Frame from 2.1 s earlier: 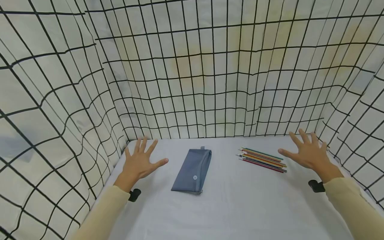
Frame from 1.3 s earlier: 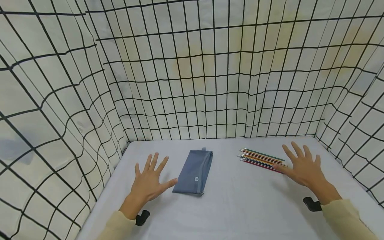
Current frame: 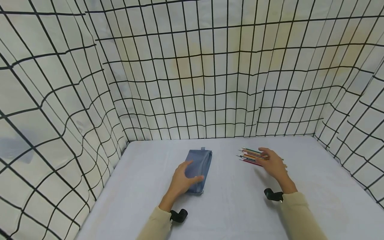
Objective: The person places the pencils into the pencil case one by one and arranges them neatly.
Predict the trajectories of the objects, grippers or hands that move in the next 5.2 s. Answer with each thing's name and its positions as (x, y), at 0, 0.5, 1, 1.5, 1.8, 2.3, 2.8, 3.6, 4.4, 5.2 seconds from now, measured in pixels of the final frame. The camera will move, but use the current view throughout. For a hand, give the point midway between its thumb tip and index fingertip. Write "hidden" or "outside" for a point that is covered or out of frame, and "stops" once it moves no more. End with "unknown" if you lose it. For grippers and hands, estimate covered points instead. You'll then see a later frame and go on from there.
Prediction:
red pencil: (262, 166) (262, 166) (262, 167) (263, 169) (262, 169) (258, 166) (256, 166) (245, 168) (228, 175) (212, 176)
right hand: (249, 154) (249, 161) (251, 164) (252, 166) (250, 165) (247, 162) (246, 160) (237, 161) (221, 168) (205, 169)

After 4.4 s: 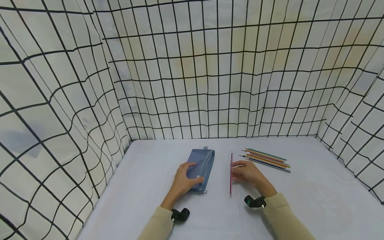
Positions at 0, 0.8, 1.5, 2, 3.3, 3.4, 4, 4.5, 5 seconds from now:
red pencil: (231, 174) (215, 175) (208, 172) hidden hidden hidden (195, 169) stops
right hand: (224, 167) (208, 168) (201, 165) (199, 165) (228, 160) (231, 159) (246, 155) (255, 156) (258, 160)

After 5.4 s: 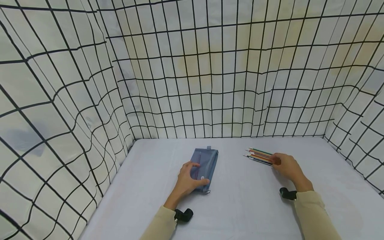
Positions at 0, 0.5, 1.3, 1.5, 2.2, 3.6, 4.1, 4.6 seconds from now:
dark striped pencil: (271, 165) (270, 166) (270, 166) (270, 164) (272, 163) (245, 168) (232, 173) (221, 175)
right hand: (263, 163) (263, 165) (260, 164) (261, 164) (261, 157) (237, 160) (225, 166) (214, 168)

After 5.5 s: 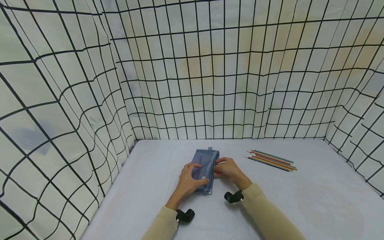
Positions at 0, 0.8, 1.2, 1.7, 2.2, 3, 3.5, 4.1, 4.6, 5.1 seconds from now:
right hand: (207, 165) (206, 165) (207, 165) (223, 162) (241, 157) (254, 158) (257, 160) stops

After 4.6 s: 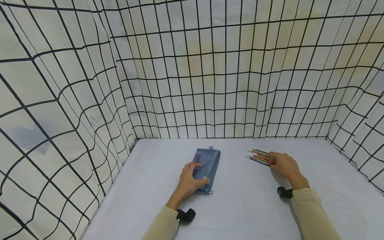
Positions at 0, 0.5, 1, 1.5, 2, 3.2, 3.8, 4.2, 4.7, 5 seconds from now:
dark blue pencil: (269, 165) (269, 164) (269, 162) (269, 160) (268, 158) (254, 163) (243, 168) (234, 173) (225, 176) (221, 175)
right hand: (261, 161) (260, 160) (260, 158) (258, 156) (258, 153) (246, 157) (235, 163) (226, 166) (218, 169) (214, 169)

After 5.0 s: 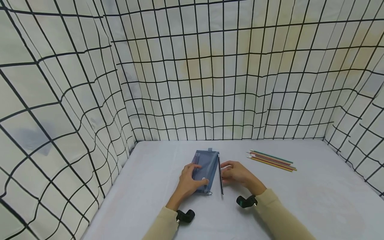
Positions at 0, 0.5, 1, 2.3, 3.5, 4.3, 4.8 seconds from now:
dark blue pencil: (220, 175) (214, 174) (212, 172) hidden hidden hidden hidden
right hand: (213, 170) (208, 167) (206, 166) (217, 159) (245, 158) (252, 160) (257, 160)

